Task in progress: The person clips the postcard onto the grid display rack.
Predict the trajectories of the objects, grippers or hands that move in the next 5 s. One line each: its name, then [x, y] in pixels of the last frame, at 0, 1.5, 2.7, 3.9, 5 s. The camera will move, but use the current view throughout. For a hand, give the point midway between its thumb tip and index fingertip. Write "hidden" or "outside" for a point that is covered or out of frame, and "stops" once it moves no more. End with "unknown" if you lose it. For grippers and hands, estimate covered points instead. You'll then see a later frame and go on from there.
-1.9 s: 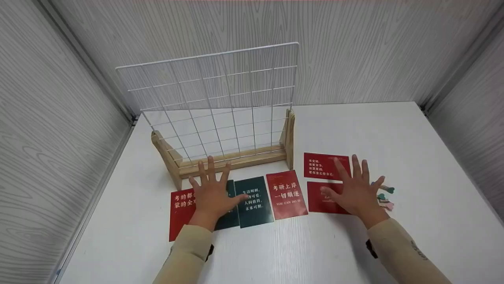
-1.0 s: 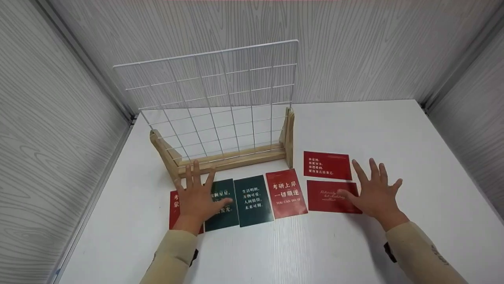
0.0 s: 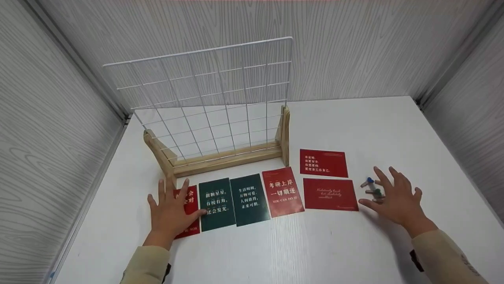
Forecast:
red postcard with large text 考的都会 蒙的全对: [187, 213] [187, 213] [184, 212] [179, 216] [176, 212]
wooden clip with orange heart: hidden [374, 207] [373, 207] [372, 203] [351, 176]
left hand: [192, 192] [172, 199] [170, 200] [161, 195] [155, 187]
right hand: [363, 179] [374, 199] [370, 203] [368, 199] [348, 173]

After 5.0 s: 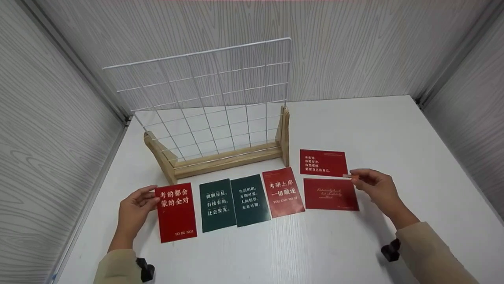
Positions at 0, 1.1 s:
red postcard with large text 考的都会 蒙的全对: [176, 212] [180, 177]
wooden clip with orange heart: [350, 176] [310, 147]
left hand: [156, 189] [157, 154]
right hand: [348, 173] [304, 144]

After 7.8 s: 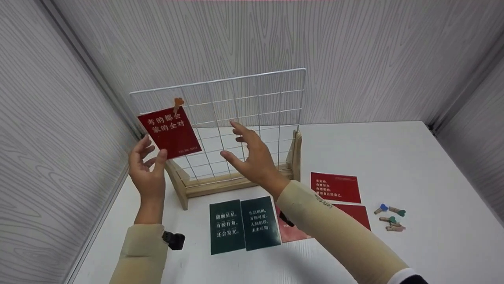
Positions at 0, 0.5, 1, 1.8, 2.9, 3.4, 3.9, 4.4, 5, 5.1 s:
left hand: [154, 140] [182, 170] [203, 190] [218, 204] [214, 208] [214, 207] [210, 207] [207, 207] stops
right hand: [223, 135] [235, 155] [251, 173] [282, 190] [334, 197] [359, 201] [372, 214] [382, 219] [387, 227] [386, 227]

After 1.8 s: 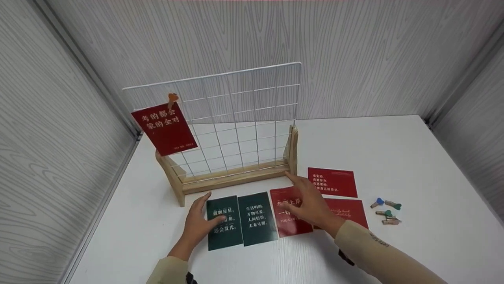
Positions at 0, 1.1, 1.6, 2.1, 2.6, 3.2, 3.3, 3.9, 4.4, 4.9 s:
dark green postcard with text 做颗星星: [224, 222] [224, 222] [224, 222] [223, 225] [220, 224] [219, 224] [219, 224] [213, 215] [218, 202] [217, 189]
wooden clip with pink heart: [391, 222] hidden hidden hidden hidden [389, 223] [389, 223] [381, 213] [358, 201] [327, 194]
left hand: [215, 200] [212, 204] [211, 203] [207, 204] [204, 203] [202, 203] [201, 202] [195, 194] [198, 181] [196, 170]
right hand: [279, 185] [331, 192] [356, 196] [369, 208] [378, 213] [383, 221] [383, 221] [376, 211] [352, 199] [323, 190]

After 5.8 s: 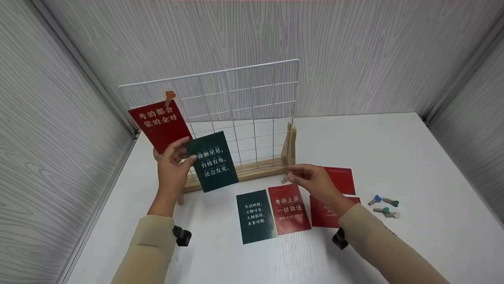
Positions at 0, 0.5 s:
dark green postcard with text 做颗星星: [213, 161] [213, 145]
wooden clip with pink heart: [287, 177] [273, 162]
left hand: [189, 142] [186, 126]
right hand: [284, 170] [267, 155]

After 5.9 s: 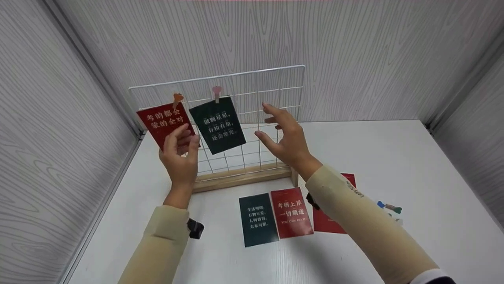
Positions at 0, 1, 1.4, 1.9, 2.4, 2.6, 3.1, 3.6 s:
left hand: [189, 127] [234, 181] [244, 190] [243, 197] stops
right hand: [256, 116] [299, 153] [318, 164] [346, 174] [371, 185] [379, 190] [390, 195] [387, 198]

